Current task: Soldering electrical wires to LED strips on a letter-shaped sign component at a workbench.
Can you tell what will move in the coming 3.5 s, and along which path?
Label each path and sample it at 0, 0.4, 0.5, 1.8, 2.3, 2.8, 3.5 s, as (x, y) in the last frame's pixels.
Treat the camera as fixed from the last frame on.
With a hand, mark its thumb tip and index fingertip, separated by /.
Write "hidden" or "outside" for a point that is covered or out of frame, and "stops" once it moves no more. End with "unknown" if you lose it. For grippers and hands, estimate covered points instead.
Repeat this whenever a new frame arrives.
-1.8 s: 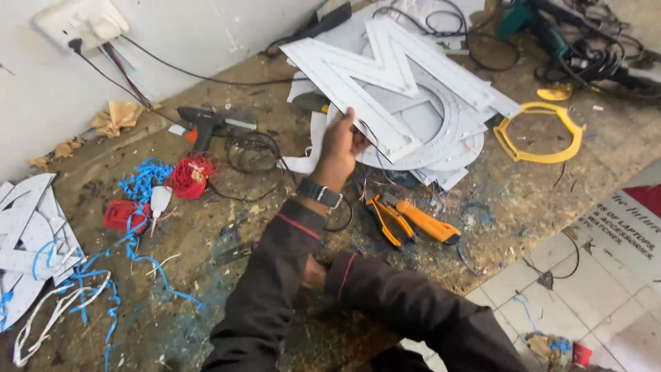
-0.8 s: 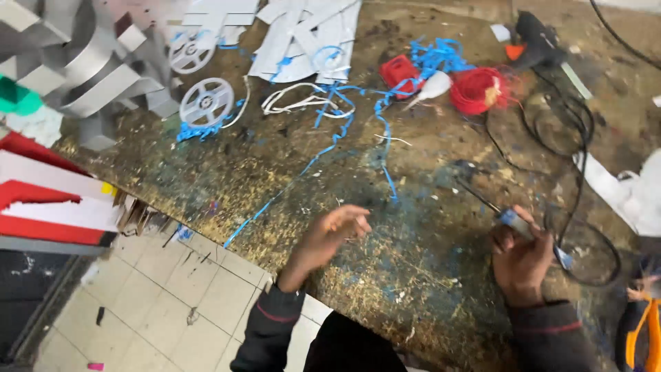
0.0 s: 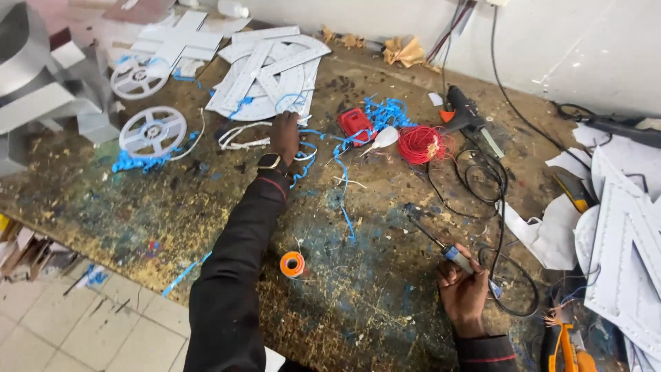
blue soldering iron: (454, 255) (451, 257) (451, 258) (454, 259) (455, 257) (452, 256) (440, 203)
long blue backing strip: (305, 165) (281, 170) (262, 191) (186, 200) stops
tangled white strip: (253, 137) (257, 140) (255, 144) (200, 160) (181, 162) (208, 146) (287, 173)
left hand: (293, 125)/(299, 117) (207, 84)/(209, 79) (191, 89)/(193, 81) (152, 148)/(142, 152) (219, 138)/(210, 141) (113, 100)/(128, 100) (264, 108)/(274, 114)
right hand: (471, 260)/(457, 247) (467, 262)/(454, 248) (469, 266)/(454, 248) (472, 266)/(457, 247) (473, 266)/(458, 248) (470, 261)/(454, 249) (433, 215)/(440, 212)

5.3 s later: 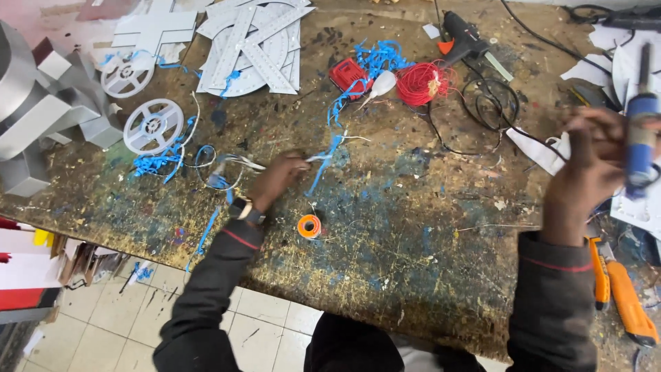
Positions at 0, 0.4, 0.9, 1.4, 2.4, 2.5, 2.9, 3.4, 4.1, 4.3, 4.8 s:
white letter K with LED strips: (241, 44) (241, 44) (241, 44) (241, 44) (241, 44) (241, 44) (241, 44) (238, 54) (362, 203) (376, 224) (397, 207)
blue soldering iron: (641, 114) (569, 152) (514, 155) (513, 155) (522, 161) (521, 164) (522, 167) (519, 165) outside outside (541, 173)
long blue backing strip: (214, 217) (171, 161) (187, 202) stops
curly blue backing strip: (335, 139) (335, 139) (335, 139) (335, 139) (280, 112) (278, 123) (268, 128) (274, 128) stops
tangled white strip: (238, 163) (173, 148) (202, 158) (242, 147) stops
left hand: (300, 171)/(311, 168) (214, 127)/(212, 110) (254, 103)/(253, 113) (287, 99)/(284, 97) (92, 158)/(78, 164) (114, 156)/(88, 167) (266, 88)/(270, 98) (249, 70)/(245, 71) (433, 313)/(428, 308) (439, 327)/(433, 308) (399, 257)/(396, 250)
right hand: (567, 117)/(618, 122) (518, 154)/(564, 153) (474, 161)/(506, 157) (473, 160)/(505, 159) (483, 168)/(511, 170) (482, 169)/(511, 170) (483, 174)/(512, 173) (483, 167)/(511, 170) (632, 174)/outside (633, 173)/outside (493, 180)/(535, 183)

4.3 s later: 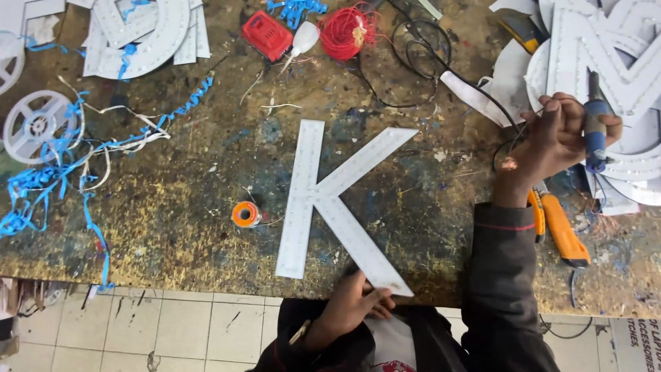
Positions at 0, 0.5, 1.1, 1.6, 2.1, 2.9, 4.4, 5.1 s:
white letter K with LED strips: (320, 194) (338, 172) stops
blue soldering iron: (596, 114) (465, 115) (426, 159) (400, 183) (374, 177) (334, 167) (330, 193) (326, 142)
short black wire: hidden hidden (353, 184) (321, 209) (318, 216) (313, 228) (322, 223) (253, 197)
left hand: (390, 288)/(386, 268) (338, 229)/(336, 222) (286, 205)/(295, 201) (299, 197)/(303, 194) (247, 218)/(259, 215) (299, 225)/(316, 224) (320, 231)/(326, 225) (266, 202)/(266, 199)
right hand: (554, 101)/(602, 113) (422, 130)/(460, 127) (373, 183)/(416, 171) (369, 213)/(386, 190) outside/(653, 124) (329, 207)/(339, 181) (325, 219)/(328, 215) (337, 126)/(328, 135)

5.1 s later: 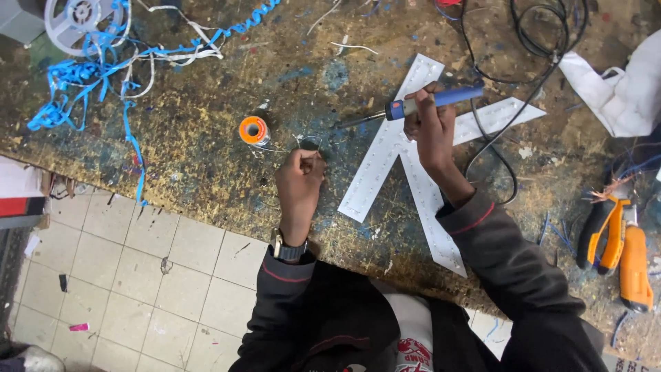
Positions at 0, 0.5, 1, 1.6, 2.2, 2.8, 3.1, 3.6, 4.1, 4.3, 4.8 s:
blue soldering iron: (403, 109) (390, 107) (389, 109) (388, 110) (389, 109) (388, 109) (408, 98) (545, 77) (564, 73) (555, 66) (470, 86)
short black wire: (303, 151) (315, 155) (315, 152) (315, 152) (314, 152) (312, 151) (334, 156) hidden hidden hidden (288, 103)
left hand: (315, 160)/(316, 157) (316, 159)/(315, 161) (312, 155)/(316, 152) (312, 155)/(317, 151) (312, 153)/(316, 150) (310, 154)/(313, 152) (329, 161)/(329, 159) (373, 74)/(365, 74) (466, 11)/(454, 10) (455, 9)/(453, 12) (312, 94)/(316, 96)
right hand: (423, 93)/(407, 100) (409, 90)/(398, 106) (404, 89)/(395, 106) (403, 93)/(393, 108) (406, 91)/(395, 107) (407, 91)/(394, 104) (439, 88)/(418, 90) (568, 89)/(555, 77) (568, 83)/(564, 66) (556, 79)/(550, 65) (490, 83)/(483, 79)

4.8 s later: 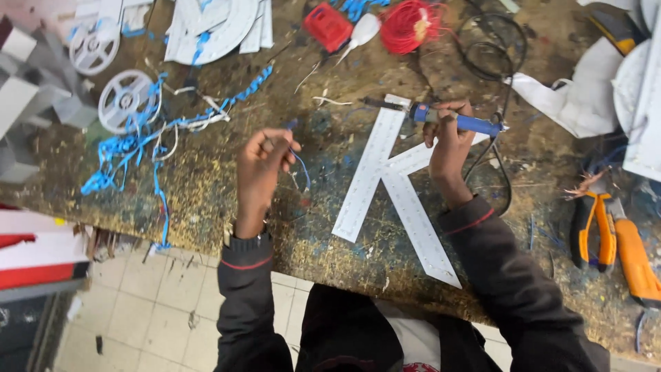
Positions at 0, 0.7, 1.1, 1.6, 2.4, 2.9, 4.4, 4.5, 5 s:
blue soldering iron: (427, 114) (362, 148) (362, 150) (361, 152) (362, 150) (361, 149) (359, 149) (360, 150) (413, 134)
short blue wire: (301, 168) (312, 213) (311, 212) (310, 213) (310, 210) (309, 211) (314, 206) (314, 208) (311, 202)
left hand: (289, 136)/(293, 137) (302, 189)/(304, 188) (301, 187)/(304, 188) (303, 185)/(307, 191) (304, 183)/(309, 190) (303, 182)/(309, 190) (298, 182)/(303, 183) (297, 182)/(302, 182) (309, 209)/(307, 204)
right hand: (442, 109)/(436, 107) (371, 134)/(366, 144) (371, 136)/(364, 145) (370, 138)/(362, 146) (371, 135)/(363, 144) (372, 135)/(363, 144) (370, 136)/(361, 143) (372, 135)/(362, 142) (432, 120)/(414, 127)

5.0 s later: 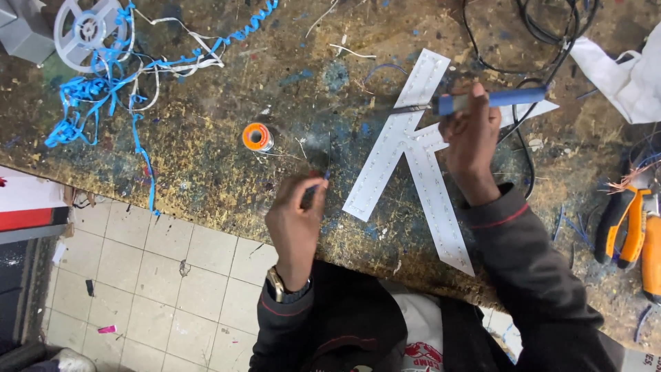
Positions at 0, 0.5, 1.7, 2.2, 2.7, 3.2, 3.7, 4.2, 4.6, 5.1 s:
blue soldering iron: (451, 103) (439, 153) (445, 146) (433, 160) (428, 166) (433, 161) (428, 166) stops
orange solder spool: (257, 137) (257, 137) (257, 137) (257, 137) (257, 137) (257, 137) (257, 137) (283, 159) stops
short blue wire: (325, 178) (335, 211) (326, 196) (346, 198) (348, 196) (276, 178) (273, 190) (270, 201) stops
left hand: (323, 186)/(321, 180) (334, 200)/(334, 197) (330, 193)/(330, 188) (342, 202)/(342, 198) (344, 196)/(344, 193) (270, 164)/(274, 161) (312, 159)/(316, 157) (353, 197)/(353, 196) stops
right hand: (479, 89)/(453, 95) (453, 129)/(443, 144) (461, 125)/(449, 138) (445, 139)/(438, 150) (437, 148)/(432, 158) (446, 143)/(437, 153) (437, 147)/(430, 157) (434, 150)/(428, 161) stops

